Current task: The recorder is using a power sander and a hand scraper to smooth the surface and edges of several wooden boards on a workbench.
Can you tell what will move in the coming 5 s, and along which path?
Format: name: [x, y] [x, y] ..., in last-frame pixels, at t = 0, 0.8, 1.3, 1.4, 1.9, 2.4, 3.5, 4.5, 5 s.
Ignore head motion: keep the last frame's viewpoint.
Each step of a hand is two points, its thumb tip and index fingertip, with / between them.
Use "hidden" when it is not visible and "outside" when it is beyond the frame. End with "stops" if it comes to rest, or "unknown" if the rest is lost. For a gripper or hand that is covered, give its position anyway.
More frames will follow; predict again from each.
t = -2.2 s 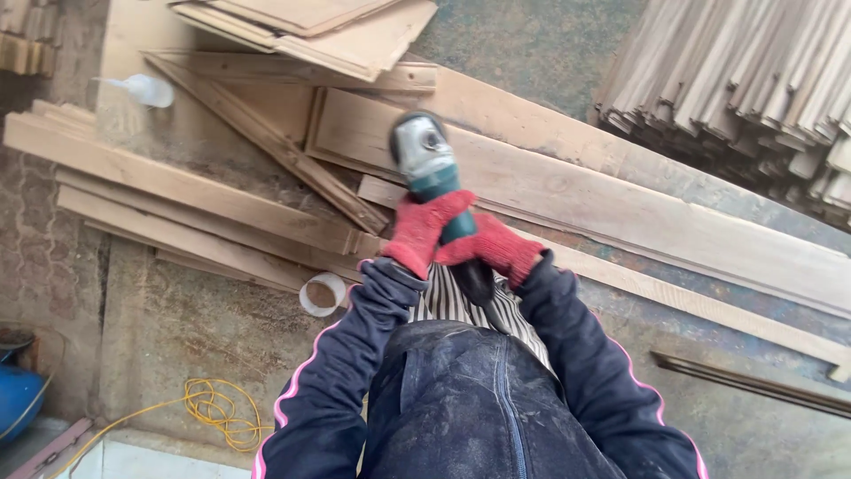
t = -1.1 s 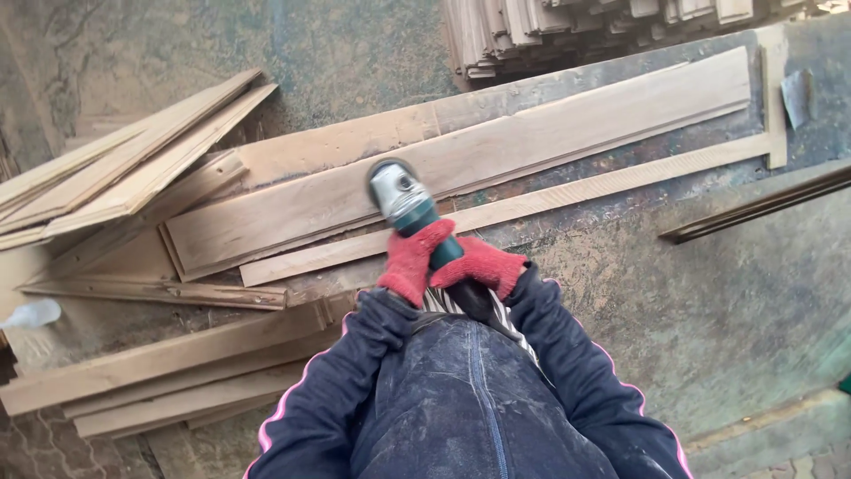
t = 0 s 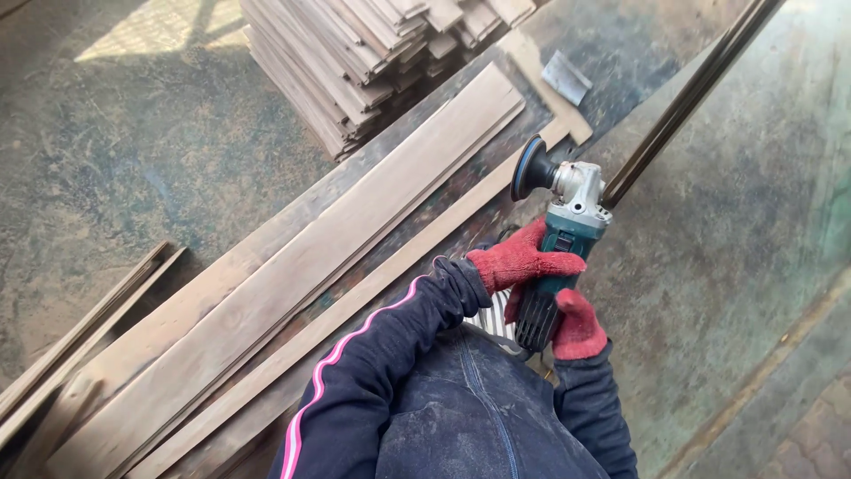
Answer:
teal power sander: [566, 239] [674, 31] [656, 55] outside stops
pale wide wooden board: [306, 273] [306, 273] [306, 273] [306, 273] [306, 273] [306, 273] [251, 307] [249, 275] [253, 272]
small flat grey hand scraper: [566, 77] [566, 77] [566, 77] [566, 77] [665, 52] [230, 286] [139, 355] [163, 379] [182, 359]
left hand: [585, 268]/[576, 236] [657, 98]/[637, 81] [426, 221]/[408, 221] [421, 226]/[403, 226] [379, 280]/[350, 281] [286, 309]/[252, 312] [262, 320]/[232, 324] [268, 311]/[240, 322] [256, 320]/[247, 323]
right hand: [558, 301]/[527, 277] [674, 91]/[649, 93] [635, 104]/[667, 95] [621, 104]/[653, 74] [662, 49]/[678, 58] [276, 254]/[263, 253] [179, 324]/[169, 315] [196, 331]/[198, 332] [228, 326]/[227, 306]

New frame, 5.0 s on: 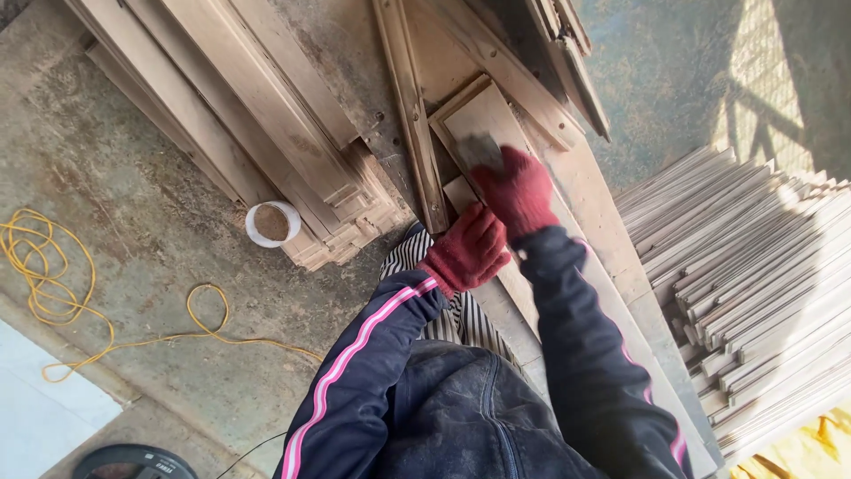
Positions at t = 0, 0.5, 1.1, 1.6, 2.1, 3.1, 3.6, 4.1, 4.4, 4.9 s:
pale wide wooden board: [572, 266] [575, 273] [569, 276] [585, 285] [571, 308] [625, 398] [633, 425] [656, 406] [630, 365] [605, 328]
small flat grey hand scraper: [479, 150] [472, 147] [469, 149] [557, 290] [563, 326] [586, 407] [595, 447] [664, 446] [638, 394] [630, 362]
left hand: [510, 253]/[504, 234] [503, 246]/[488, 250] [493, 242]/[483, 207] [506, 183]/[523, 165] [488, 206]/[506, 179] [611, 373]/[626, 364] [608, 373]/[621, 363] [601, 391]/[622, 374] [587, 386]/[618, 365] [592, 381]/[618, 357]
right hand: [475, 171]/[497, 168] [469, 167]/[491, 165] [472, 168]/[491, 169] [554, 298]/[566, 298] [559, 335]/[569, 339] [596, 415]/[594, 416] [603, 450]/[601, 455] [653, 444]/[660, 445] [634, 399]/[636, 399] [624, 369]/[626, 365]

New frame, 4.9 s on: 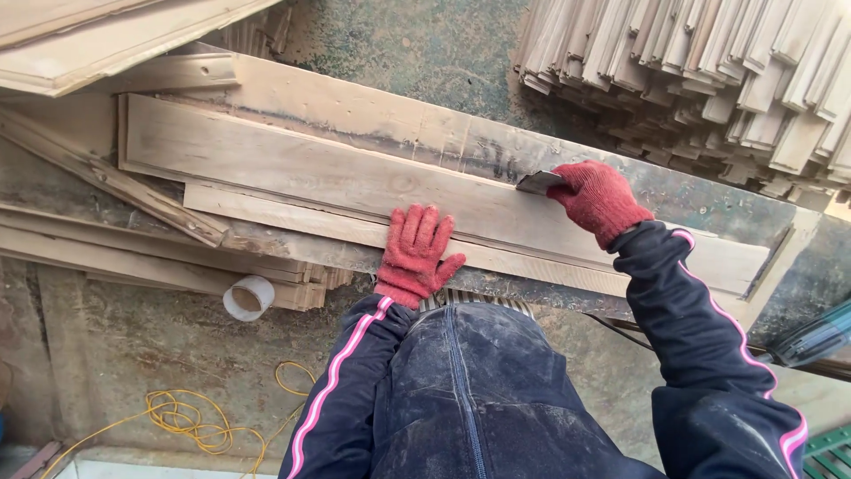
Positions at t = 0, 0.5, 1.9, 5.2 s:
pale wide wooden board: [432, 197] [401, 173] [442, 203] [331, 366]
small flat grey hand scraper: [539, 182] [393, 130] [666, 209] hidden
left hand: [466, 255]/[452, 216] [456, 238]/[442, 200] [498, 227]/[473, 180] [326, 386]/[336, 372]
right hand: [547, 192]/[550, 184] [402, 142]/[405, 136] [678, 215]/[684, 213] [556, 287]/[543, 282]

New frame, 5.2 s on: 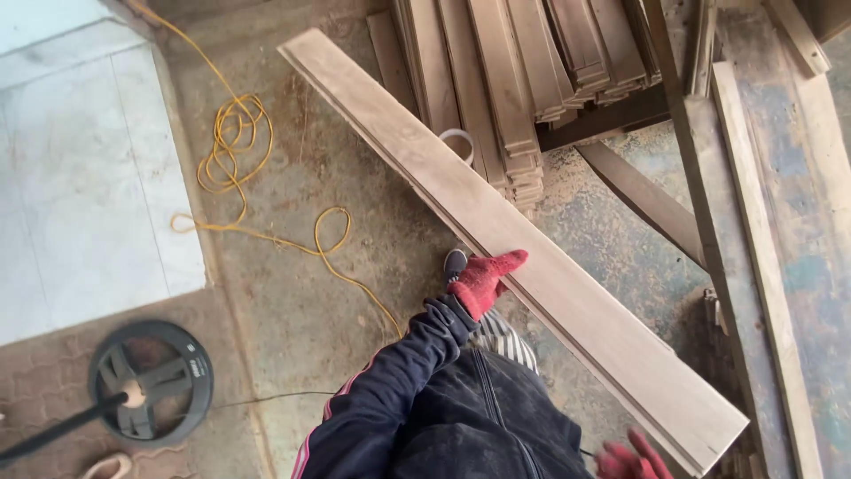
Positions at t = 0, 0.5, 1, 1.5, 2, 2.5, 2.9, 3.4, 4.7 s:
pale wide wooden board: [512, 246] [492, 152] [574, 90] outside outside outside outside hidden hidden
left hand: [516, 256]/[518, 258] [488, 165]/[486, 172] [573, 112]/[539, 114] outside outside outside outside [639, 24]/[620, 28] [643, 188]/[630, 183]
right hand: [648, 454]/[630, 433] [603, 341]/[607, 320] [539, 343]/[524, 337] [555, 208]/[563, 203] [663, 35]/[662, 56] outside/[714, 26] [659, 8]/[660, 29] [672, 43]/[665, 31] [647, 244]/[654, 241]

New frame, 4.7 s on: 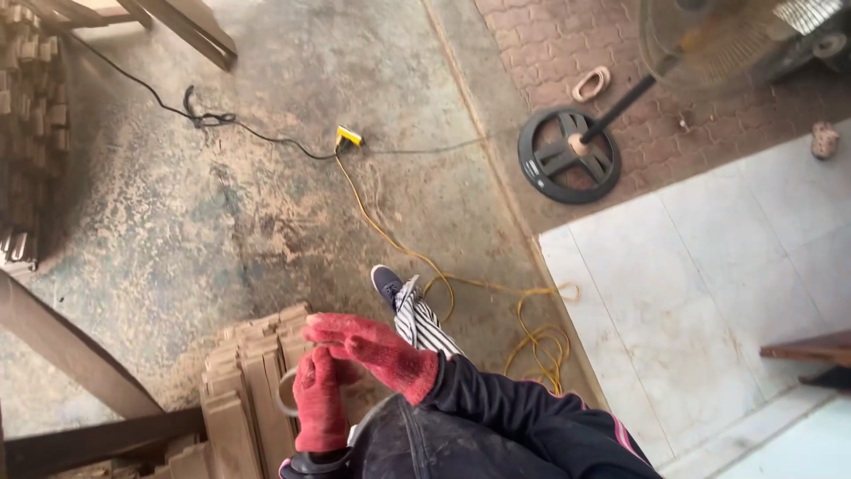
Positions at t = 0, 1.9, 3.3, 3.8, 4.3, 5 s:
reddish-brown wooden board: hidden outside outside outside [108, 131] [149, 105]
left hand: [321, 355]/[334, 353] [284, 250]/[287, 249] outside [173, 59]/[193, 73] [123, 252]/[144, 259] [235, 384]/[227, 393]
right hand: [352, 347]/[319, 322] outside unknown

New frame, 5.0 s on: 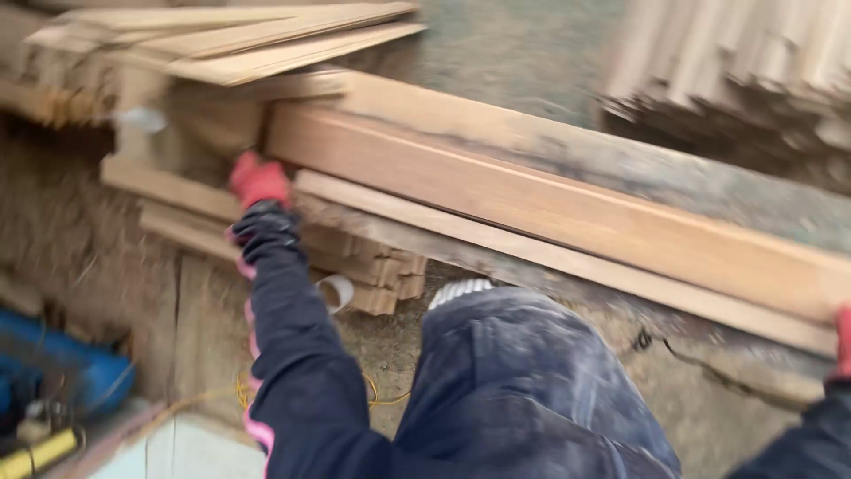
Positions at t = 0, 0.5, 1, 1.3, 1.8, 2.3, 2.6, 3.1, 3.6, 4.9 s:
teal power sander: outside outside outside outside outside outside outside outside outside [432, 357]
reddish-brown wooden board: [545, 206] [491, 222] [532, 231] stops
left hand: [276, 191]/[269, 178] [205, 158]/[200, 172] [372, 199]/[358, 180] [656, 245]/[649, 235] [757, 301]/[752, 251] outside [677, 406]/[670, 351] [591, 344]/[598, 321] [573, 351]/[599, 333] [586, 309]/[568, 274]
right hand: [828, 346]/[841, 308] [676, 247]/[725, 234] outside outside outside outside/[771, 418] [606, 454]/[624, 386] [532, 427]/[569, 379] [528, 418]/[567, 365] [516, 337]/[554, 319]

